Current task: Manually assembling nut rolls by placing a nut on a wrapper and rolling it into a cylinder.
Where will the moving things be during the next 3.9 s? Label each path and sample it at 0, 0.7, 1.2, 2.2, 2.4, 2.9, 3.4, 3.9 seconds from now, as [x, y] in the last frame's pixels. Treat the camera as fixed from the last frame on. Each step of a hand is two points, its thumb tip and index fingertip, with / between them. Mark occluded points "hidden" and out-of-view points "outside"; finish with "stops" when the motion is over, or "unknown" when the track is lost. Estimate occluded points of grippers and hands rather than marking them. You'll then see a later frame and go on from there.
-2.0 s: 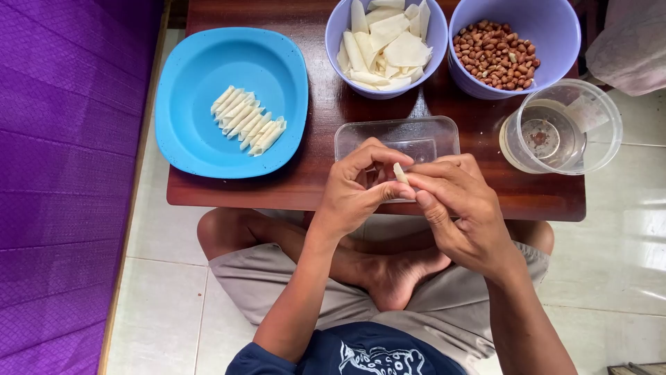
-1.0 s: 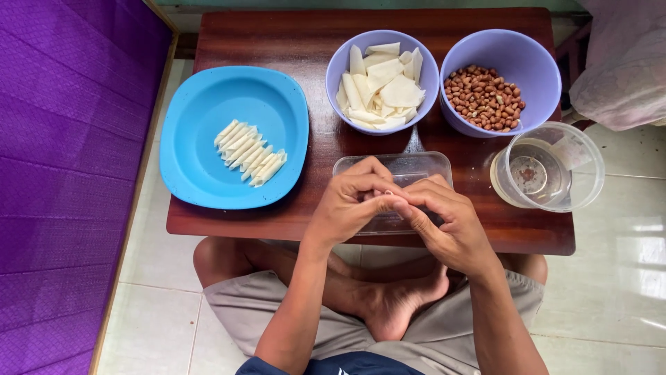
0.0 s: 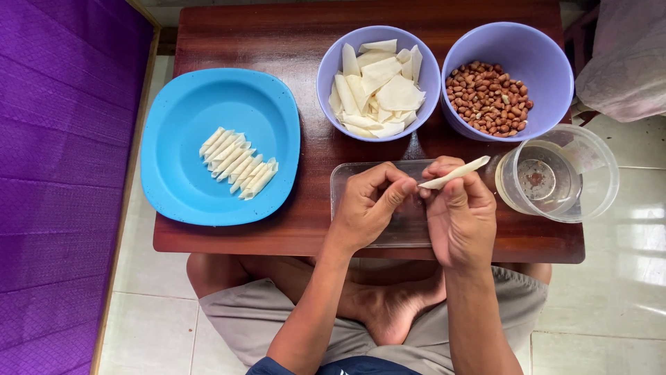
rolled white pastry wrapper: [454, 173] [455, 180] [458, 179] [391, 189] [391, 190] [392, 194] [383, 201] [383, 198]
left hand: [415, 183]/[416, 198] [422, 190]/[429, 202] [426, 192]/[429, 191] [389, 176]/[397, 164] [402, 180]/[407, 176] [386, 221]/[395, 180] [396, 208]/[394, 195] [392, 207]/[392, 200]
right hand: [456, 179]/[437, 176] [454, 189]/[433, 185] [459, 185]/[438, 183] [393, 197]/[384, 202] [394, 196]/[383, 203] [391, 194]/[396, 185] [390, 203]/[391, 197] [387, 211]/[391, 208]

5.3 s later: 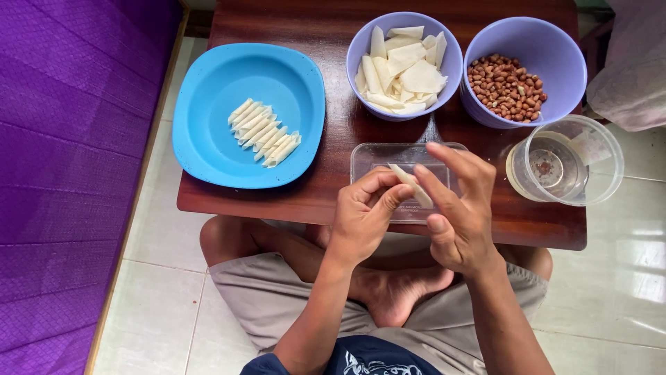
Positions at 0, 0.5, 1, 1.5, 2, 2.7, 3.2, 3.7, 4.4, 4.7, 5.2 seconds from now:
rolled white pastry wrapper: [410, 184] [398, 176] [399, 178] [401, 174] [407, 182] [416, 207] [437, 180] [327, 130] [236, 103] stops
left hand: [414, 187]/[416, 185] [408, 183]/[409, 181] [399, 180]/[404, 177] [418, 193]/[420, 194] [418, 194]/[417, 193] [424, 211]/[422, 199] [429, 195]/[432, 186] [310, 180]/[318, 184] [225, 108]/[226, 102] [228, 107]/[230, 103] [228, 107]/[231, 104]
right hand: [430, 217]/[411, 163] [411, 194]/[416, 185] [427, 193]/[431, 191] [419, 207]/[401, 170] [429, 211]/[414, 182] [422, 214]/[414, 208] [436, 188]/[430, 181] [326, 142]/[327, 130] [251, 97]/[249, 96] stops

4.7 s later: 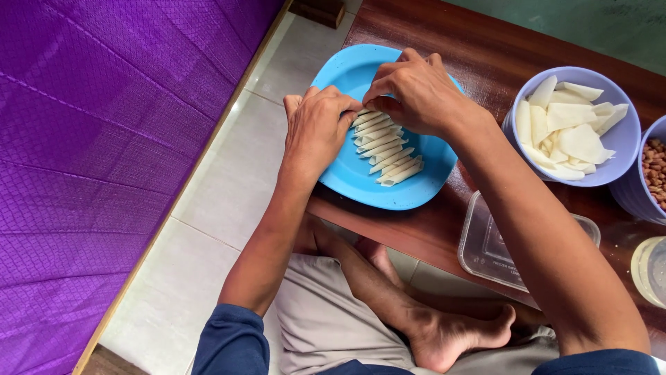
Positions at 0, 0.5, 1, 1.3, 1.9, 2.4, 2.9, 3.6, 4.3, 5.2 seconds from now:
rolled white pastry wrapper: [361, 110] [364, 110] [381, 111] stops
left hand: [356, 112]/[358, 108] [357, 113]/[358, 110] [438, 186]/[458, 169] [588, 287]/[610, 276] [645, 305]/outside outside outside outside outside [631, 314]/[660, 247]
right hand: [382, 109]/[372, 102] [381, 109]/[374, 103] [473, 158]/[470, 137] [627, 263]/[621, 245] outside outside outside outside/[648, 333] outside outside/[646, 298]

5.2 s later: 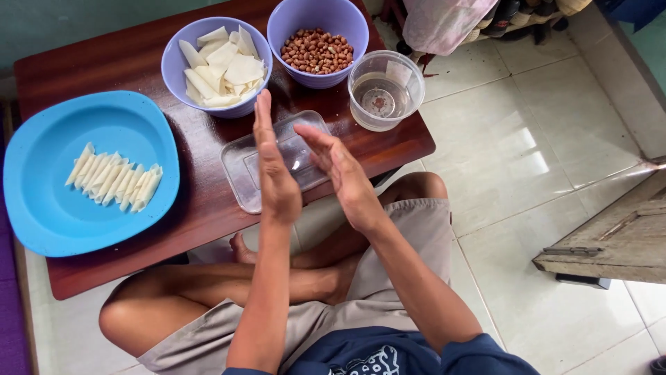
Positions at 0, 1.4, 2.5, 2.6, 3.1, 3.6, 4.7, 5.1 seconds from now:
flat white pastry wrapper: hidden hidden [191, 89] [197, 105] [263, 160] [248, 181] [251, 183] [252, 168]
left hand: [267, 143]/[262, 94] [187, 114]/[186, 84] [177, 85]/[182, 77] [189, 104]/[198, 93] [250, 158]/[256, 141] [234, 183]/[234, 173] [233, 186]/[243, 167] [238, 164]/[252, 157]
right hand: [334, 148]/[301, 125] [239, 118]/[223, 89] [264, 97]/[245, 91] [260, 96]/[246, 87] [270, 158]/[263, 138] [253, 185]/[254, 178] [278, 190]/[272, 164] [253, 134]/[233, 117]

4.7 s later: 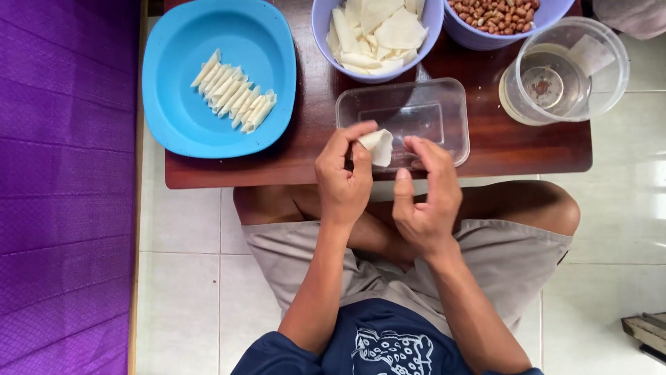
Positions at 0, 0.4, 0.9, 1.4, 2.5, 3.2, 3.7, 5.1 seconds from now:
flat white pastry wrapper: [377, 146] [386, 131] [369, 128] [383, 70] [387, 126] [391, 114] [394, 126] [389, 128]
left hand: [358, 141]/[376, 125] [373, 120]/[392, 118] [355, 115]/[377, 111] [372, 58]/[393, 51] [396, 127]/[375, 85] [400, 129]/[387, 92] [382, 116]/[390, 114] [377, 120]/[386, 108]
right hand: [405, 166]/[412, 136] [407, 93]/[395, 66] [417, 105]/[409, 77] [462, 69]/[485, 24] [411, 110]/[407, 94] [408, 113]/[411, 99] [414, 117]/[410, 99] [401, 125]/[403, 115]

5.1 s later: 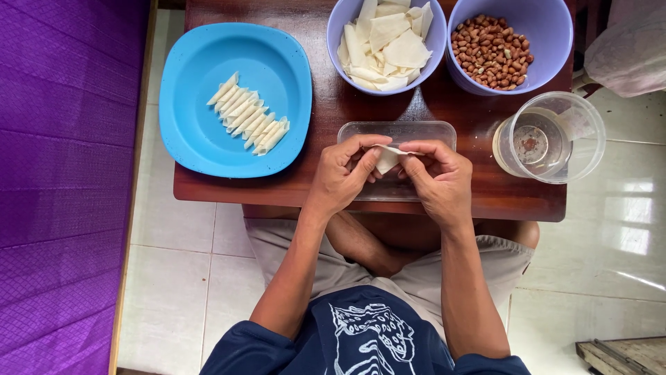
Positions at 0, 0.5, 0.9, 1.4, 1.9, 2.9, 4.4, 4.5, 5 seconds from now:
flat white pastry wrapper: [389, 157] [392, 157] [396, 157] [391, 161] [393, 157] [383, 156] [406, 145] [405, 156] [393, 155]
left hand: [380, 150]/[388, 140] [384, 156]/[393, 139] [388, 157]/[392, 147] [385, 155]/[392, 142] [388, 159]/[391, 158] [383, 160]/[383, 155] [390, 179]/[395, 162] [379, 168]/[387, 155] [384, 164]/[386, 153]
right hand: [400, 155]/[403, 147] [405, 153]/[396, 165] [414, 151]/[400, 146] [399, 154]/[397, 151] [407, 149]/[400, 149] [395, 155]/[393, 155] [414, 147]/[416, 136] [410, 152]/[418, 128] [395, 161]/[400, 148]

